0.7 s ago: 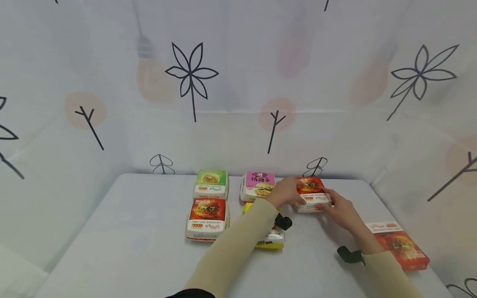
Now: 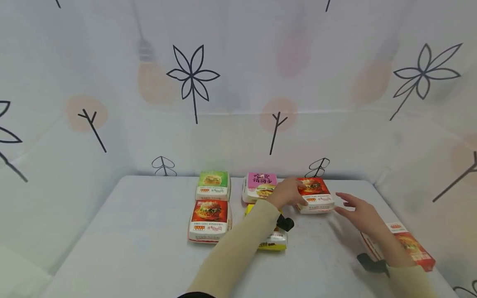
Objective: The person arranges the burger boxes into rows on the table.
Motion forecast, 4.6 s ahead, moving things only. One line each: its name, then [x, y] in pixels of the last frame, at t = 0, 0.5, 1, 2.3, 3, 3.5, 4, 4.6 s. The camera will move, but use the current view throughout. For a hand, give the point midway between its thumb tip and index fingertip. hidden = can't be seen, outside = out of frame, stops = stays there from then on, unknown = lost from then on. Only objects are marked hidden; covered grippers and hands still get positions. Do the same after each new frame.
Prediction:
red and white burger box: [402, 246] [402, 246] [402, 246] [348, 241] [331, 238] stops
left hand: [315, 197] [315, 197] [315, 197] [316, 196] [314, 188] [319, 197] [325, 218] [329, 232]
right hand: [343, 203] [390, 212] [416, 232] [368, 227] [349, 225] stops

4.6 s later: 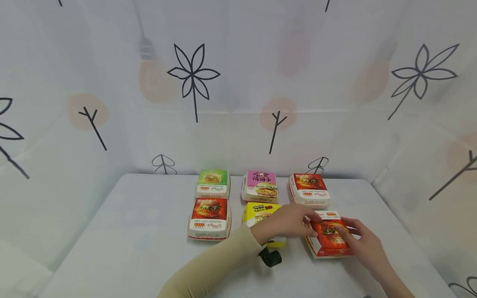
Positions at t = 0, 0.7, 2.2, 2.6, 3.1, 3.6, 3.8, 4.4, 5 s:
left hand: [328, 229] [326, 234] [318, 230] [319, 235] [320, 233] [320, 231] [320, 232] [321, 242] [322, 241]
right hand: [347, 223] [349, 223] [337, 223] [338, 223] [338, 222] stops

